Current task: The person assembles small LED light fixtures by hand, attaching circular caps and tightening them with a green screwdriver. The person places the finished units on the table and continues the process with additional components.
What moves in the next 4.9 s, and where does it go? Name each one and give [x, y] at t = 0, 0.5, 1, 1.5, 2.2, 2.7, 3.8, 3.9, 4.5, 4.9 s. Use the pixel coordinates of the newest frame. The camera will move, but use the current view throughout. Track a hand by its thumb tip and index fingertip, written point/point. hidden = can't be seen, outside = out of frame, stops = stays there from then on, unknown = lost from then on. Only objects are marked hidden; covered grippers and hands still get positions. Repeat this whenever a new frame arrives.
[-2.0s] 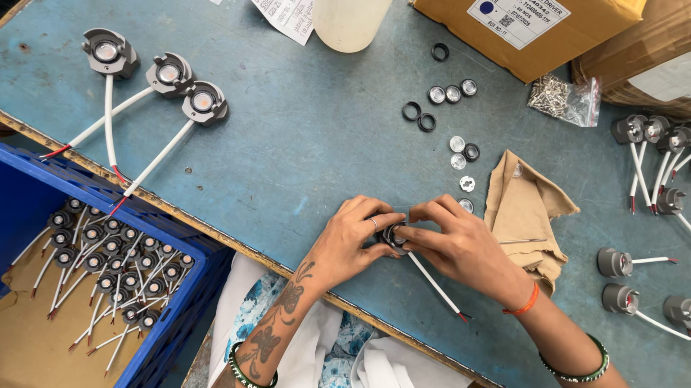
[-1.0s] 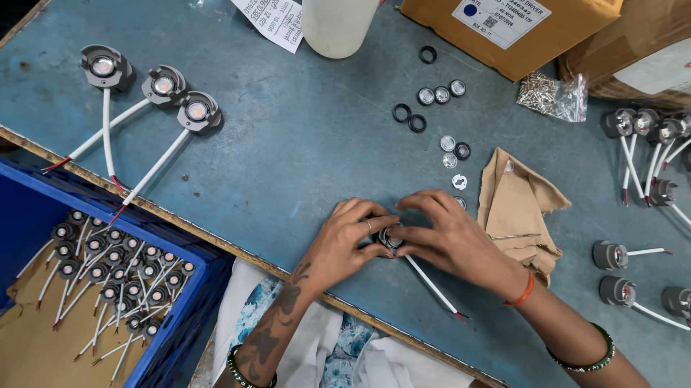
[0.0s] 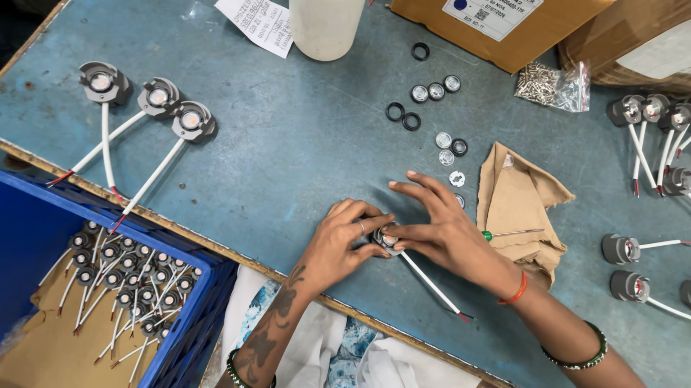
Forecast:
right hand: [399, 254]/[388, 234] [425, 233]/[419, 216] [407, 249]/[402, 232] [395, 252]/[390, 237] [397, 250]/[395, 231] [397, 253]/[396, 242] [391, 260]/[393, 239] [395, 262]/[395, 239] [393, 243]/[392, 221] [395, 245]/[405, 210]

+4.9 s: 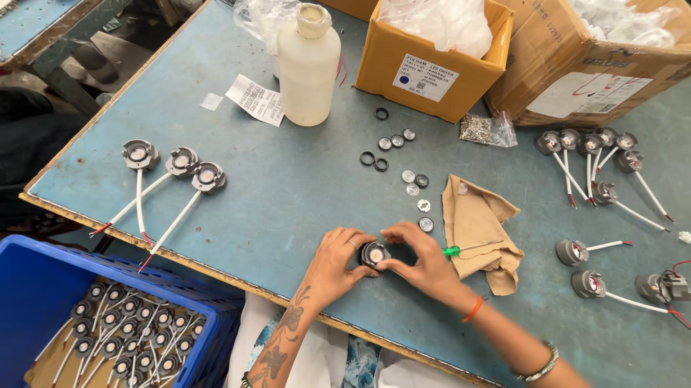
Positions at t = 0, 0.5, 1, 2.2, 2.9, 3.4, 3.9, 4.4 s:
right hand: [379, 265]/[384, 235] [386, 263]/[384, 244] [388, 265]/[383, 253] [382, 266]/[371, 253] [380, 268]/[379, 250] [378, 273]/[377, 247] [390, 265]/[371, 256] [379, 268]/[371, 250]

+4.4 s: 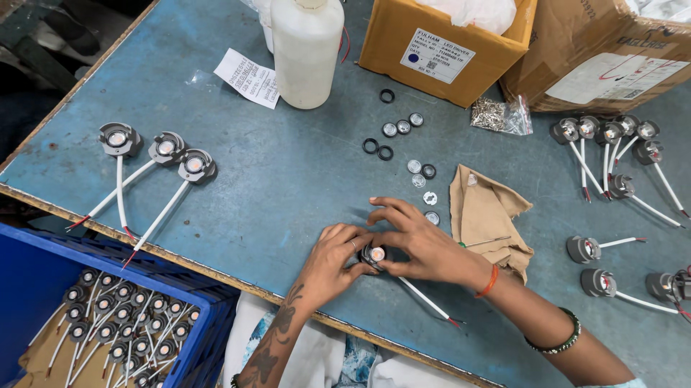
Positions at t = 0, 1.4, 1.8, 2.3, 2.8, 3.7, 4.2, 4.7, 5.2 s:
grey LED fixture with white cable: [376, 257] [373, 256] [374, 255] [375, 255] [375, 256] [376, 257] [379, 257] [379, 255] [434, 258]
black retaining ring: [377, 253] [375, 254] [376, 252] [391, 256] stops
clear round lens: [377, 253] [376, 253] [376, 252] [374, 253] [374, 254] [378, 254] [377, 255] [377, 253] [378, 237]
left hand: [370, 270]/[372, 238] [372, 270]/[374, 235] [372, 270]/[372, 235] [373, 271]/[376, 235] [374, 271]/[378, 235] [375, 271]/[378, 235] [373, 272]/[382, 237] [380, 268]/[386, 232] [418, 270]/[437, 243]
right hand: [380, 268]/[372, 248] [390, 263]/[374, 251] [379, 267]/[376, 247] [401, 255]/[394, 233] [390, 266]/[383, 255] [383, 265]/[380, 252] [439, 235]/[434, 225] [419, 256]/[412, 233] [450, 241]/[427, 230]

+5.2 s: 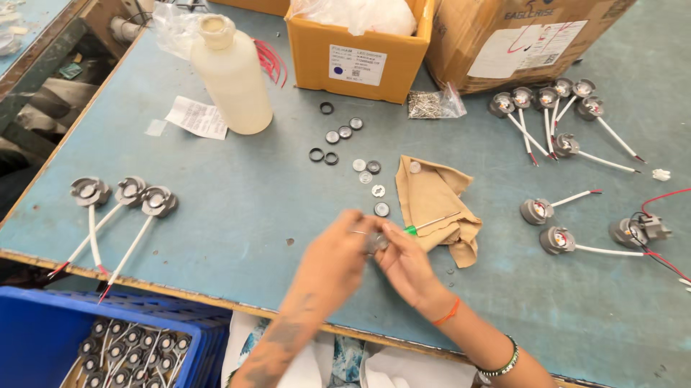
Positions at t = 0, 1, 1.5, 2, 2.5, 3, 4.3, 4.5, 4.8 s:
grey LED fixture with white cable: [374, 242] [302, 292] [309, 305] [300, 300] [307, 295] stops
clear round lens: [325, 234] [325, 204] stops
green-handled screwdriver: [416, 228] [408, 231] [463, 269] [439, 280] [370, 329] [370, 320] [375, 318] stops
left hand: [358, 255]/[370, 227] [307, 317]/[297, 267] [315, 331]/[308, 288] [315, 324]/[288, 278] [320, 315]/[294, 276] [318, 311]/[302, 278] [320, 309]/[301, 274] stops
right hand: [388, 225]/[367, 218] [398, 242]/[386, 225] [437, 265]/[452, 263] [425, 284]/[452, 262] [361, 336]/[384, 333] [362, 325]/[387, 325] [370, 320]/[390, 321] stops

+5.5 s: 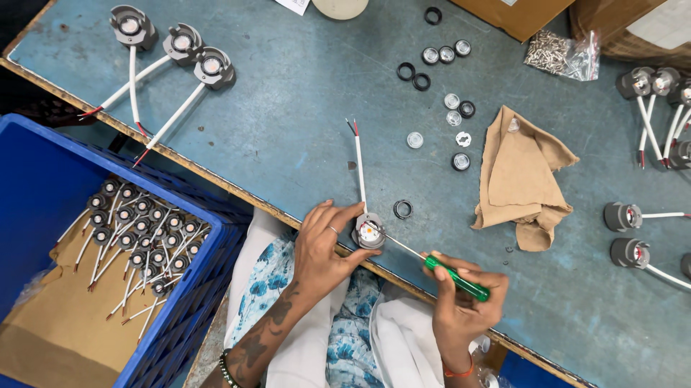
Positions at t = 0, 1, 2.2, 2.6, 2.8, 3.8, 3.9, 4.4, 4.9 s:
green-handled screwdriver: [433, 263] [429, 265] [411, 224] [424, 237] [423, 241] [423, 239] [418, 244] [454, 256] [479, 197]
left hand: [379, 251]/[363, 205] [376, 250]/[361, 208] [375, 250]/[361, 209] [374, 250]/[360, 209] [373, 251]/[361, 210] [373, 248]/[360, 207] [373, 249]/[359, 207] [368, 248]/[358, 208] [359, 246]/[370, 195]
right hand: [439, 267]/[465, 274] [439, 272]/[462, 280] [405, 225]/[428, 219] [420, 242]/[441, 237] [425, 247]/[449, 245] [424, 242]/[451, 243] [418, 249]/[447, 249] [449, 263]/[460, 261] [482, 235]/[462, 202]

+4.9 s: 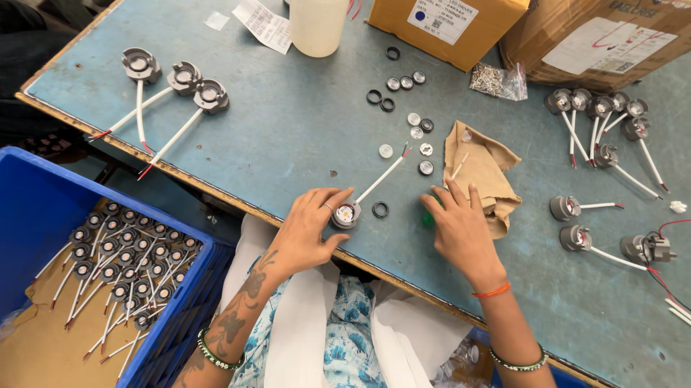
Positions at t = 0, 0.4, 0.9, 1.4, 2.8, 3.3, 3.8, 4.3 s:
grey LED fixture with white cable: [345, 214] [340, 208] [337, 203] [332, 196] [362, 207] stops
black retaining ring: [380, 210] [380, 210] [380, 210] [382, 222] [416, 199] stops
clear round lens: [385, 151] [385, 151] [385, 151] [385, 151] [370, 201] [360, 201] stops
green-handled screwdriver: [441, 194] [443, 177] stops
left hand: [343, 239]/[350, 191] [342, 230]/[339, 165] [335, 225]/[341, 160] [338, 215]/[336, 157] [359, 227]/[361, 187] stops
right hand: [446, 224]/[426, 197] [379, 220]/[385, 199] [390, 229]/[399, 211] [387, 235]/[385, 215] [381, 213]/[376, 202] [376, 217]/[367, 203] [376, 217]/[366, 200] [423, 215]/[418, 199]

